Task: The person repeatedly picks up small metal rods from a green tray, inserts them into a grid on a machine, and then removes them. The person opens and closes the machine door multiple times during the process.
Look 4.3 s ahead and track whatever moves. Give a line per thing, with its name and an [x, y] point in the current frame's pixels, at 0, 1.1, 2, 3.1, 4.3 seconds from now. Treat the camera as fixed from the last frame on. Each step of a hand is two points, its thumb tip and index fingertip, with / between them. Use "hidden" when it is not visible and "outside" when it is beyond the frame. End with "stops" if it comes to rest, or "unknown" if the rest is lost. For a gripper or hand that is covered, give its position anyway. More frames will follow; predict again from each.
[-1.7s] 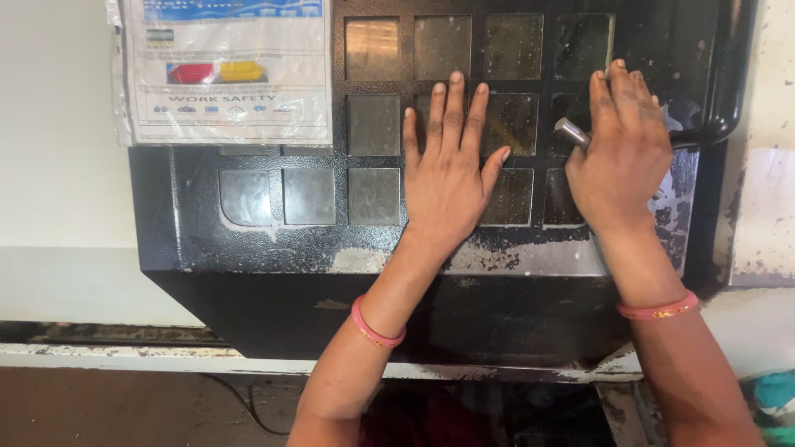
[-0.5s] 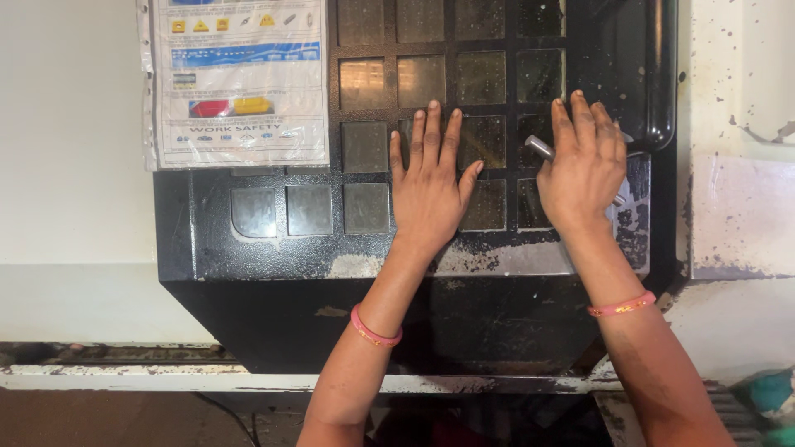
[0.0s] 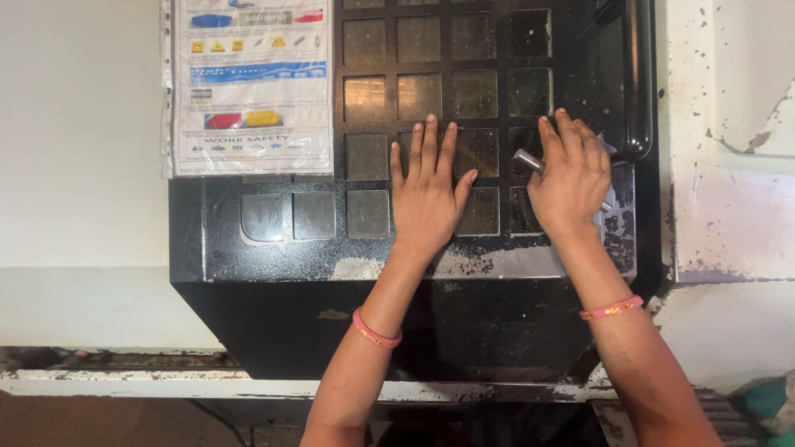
black sliding machine door with grid window: [419, 156] [419, 156] [419, 156] [419, 156] [404, 144]
dark metal rod: [562, 180] [535, 184] [522, 181] [638, 161] [613, 201]
left hand: [475, 172]/[450, 123] [509, 184]/[500, 170] [486, 173]/[488, 160] [601, 120]/[602, 96] [580, 102]/[568, 90]
right hand: [547, 165]/[547, 121] [507, 164]/[511, 147] [505, 164]/[519, 171] [614, 142]/[603, 145] [583, 192]/[565, 189]

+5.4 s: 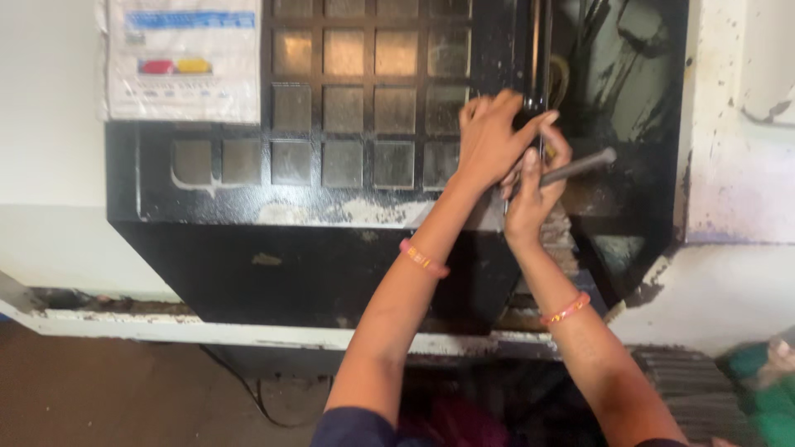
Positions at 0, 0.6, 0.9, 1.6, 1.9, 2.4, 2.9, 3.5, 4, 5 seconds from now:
black sliding machine door with grid window: [342, 109] [334, 103] [304, 103] [262, 110] [260, 111] [266, 155] [259, 138] [241, 149] [235, 153] [249, 136]
dark metal rod: [562, 173] [654, 200] [596, 212] [623, 217] [618, 184] [515, 222] [473, 151] hidden hidden hidden
metal rod with machined tip: hidden hidden hidden [488, 82] [488, 82] [488, 82] [488, 82] [520, 79] [531, 68] [500, 76]
left hand: [546, 121]/[523, 112] [543, 103]/[511, 108] [506, 100]/[481, 100] [458, 104]/[434, 115] [455, 113]/[433, 120] [451, 175]/[430, 175] [455, 224]/[433, 228] [444, 244]/[426, 244] [442, 247]/[425, 250] [438, 223]/[421, 222]
right hand: [533, 153]/[538, 131] [618, 195]/[601, 201] [587, 226]/[586, 218] [650, 219]/[651, 211] [646, 191]/[654, 183] [534, 197]/[521, 200] [462, 127]/[456, 131] [496, 109]/[487, 112] [508, 112]/[474, 120] [441, 104]/[464, 103]

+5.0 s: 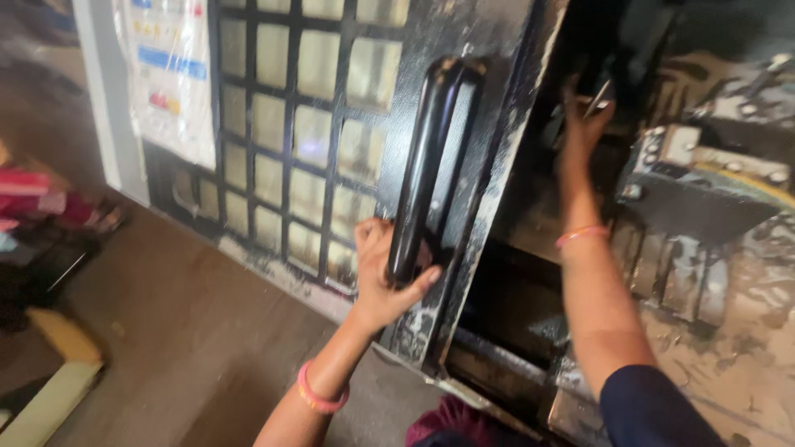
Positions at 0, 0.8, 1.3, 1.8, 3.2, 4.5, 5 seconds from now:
black sliding machine door with grid window: [292, 130] [277, 174] [278, 133] [273, 131] [320, 134] [633, 221] [563, 311]
metal rod with machined tip: [598, 98] [589, 106] [615, 99] [623, 94] outside hidden outside
left hand: [440, 271]/[422, 264] [430, 259]/[411, 253] [422, 275]/[404, 267] [410, 269]/[395, 264] [523, 206]/[511, 193] outside outside
right hand: [567, 78]/[614, 74] [561, 70]/[588, 74] [552, 86]/[588, 80] [541, 83]/[592, 84] outside unknown

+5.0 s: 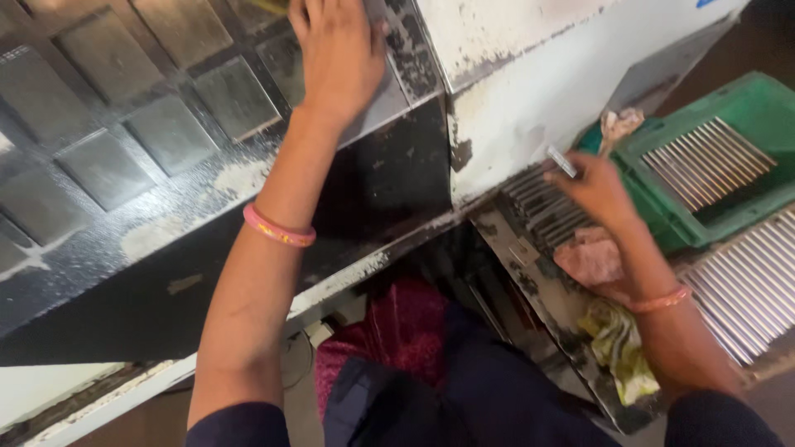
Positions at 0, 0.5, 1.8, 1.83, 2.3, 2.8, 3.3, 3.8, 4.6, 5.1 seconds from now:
metal rod with machined tip: [565, 165] [526, 252] [367, 232] [364, 234] [523, 189] [393, 243] [385, 254] [387, 260] [396, 252] [446, 263]
small metal snap gauge: [523, 253] hidden [363, 232] [361, 233] [350, 239] [360, 242] [369, 250] [369, 259] [381, 247] [418, 243]
right hand: [551, 177]/[555, 165] [521, 258]/[534, 249] [362, 252]/[358, 238] [359, 254]/[354, 239] [479, 201]/[476, 196] [388, 249]/[382, 243] [381, 259]/[378, 264] [384, 256]/[396, 274] [392, 254]/[396, 259] [433, 245]/[436, 269]

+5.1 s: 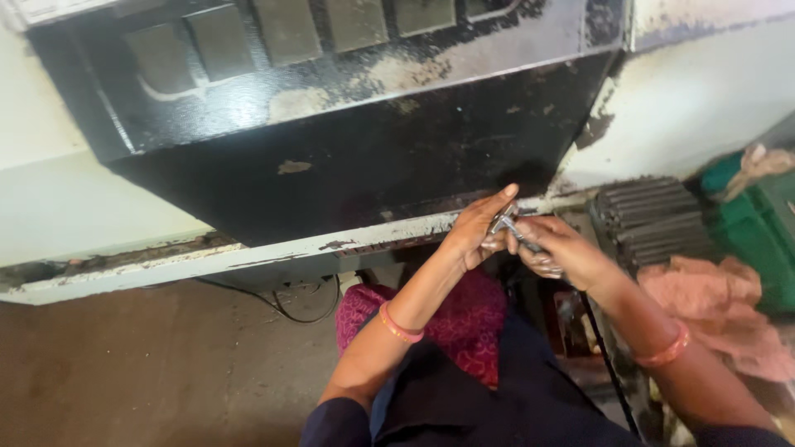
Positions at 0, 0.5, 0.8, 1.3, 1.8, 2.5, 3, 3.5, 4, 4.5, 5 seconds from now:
metal rod with machined tip: [532, 246] [658, 270] [642, 289] [582, 232] [517, 205] [510, 211] [512, 212] [500, 161] [521, 182] [525, 186] [531, 187]
small metal snap gauge: [502, 221] [574, 278] [605, 275] hidden hidden hidden hidden hidden hidden hidden hidden
left hand: [504, 190]/[506, 213] [572, 276]/[579, 261] [604, 286]/[609, 253] [581, 237]/[594, 216] [514, 217]/[515, 192] [502, 227]/[511, 198] [508, 222]/[513, 196] [399, 187]/[457, 130] [494, 209]/[511, 174] [513, 205]/[514, 176] [510, 203]/[517, 180]
right hand: [525, 224]/[518, 249] [646, 274]/[657, 269] [637, 298]/[642, 286] [580, 230]/[573, 213] [516, 182]/[494, 159] [511, 195]/[495, 178] [499, 202]/[486, 174] [527, 157]/[516, 138] [528, 164]/[508, 145] [519, 170]/[497, 150] [525, 165]/[504, 146]

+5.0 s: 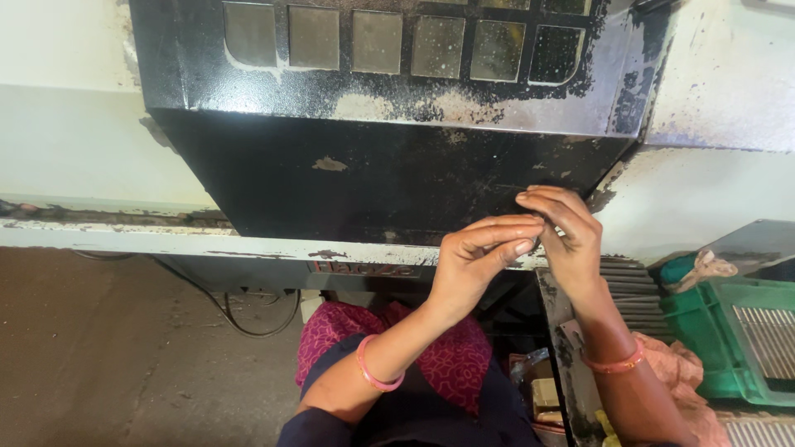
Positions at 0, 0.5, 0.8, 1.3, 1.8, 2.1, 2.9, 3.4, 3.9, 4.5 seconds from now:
metal rod with machined tip: [542, 238] [519, 232] [525, 251] [465, 258] [515, 298] [728, 318] [763, 366] hidden hidden hidden
left hand: [525, 247]/[535, 229] [500, 233]/[501, 205] [499, 246]/[507, 222] [450, 243]/[460, 235] [525, 261]/[528, 279] [458, 205]/[471, 223] [417, 227]/[428, 228] [411, 239]/[421, 237] [404, 245]/[415, 244] [554, 279]/[559, 259]
right hand: [535, 220]/[523, 199] [520, 245]/[518, 213] [523, 264]/[527, 235] [501, 294]/[503, 293] [536, 327]/[531, 324] [719, 343]/[732, 336] [762, 365]/[745, 343] [694, 319]/[695, 309] [614, 314]/[613, 298] [576, 257]/[582, 236]

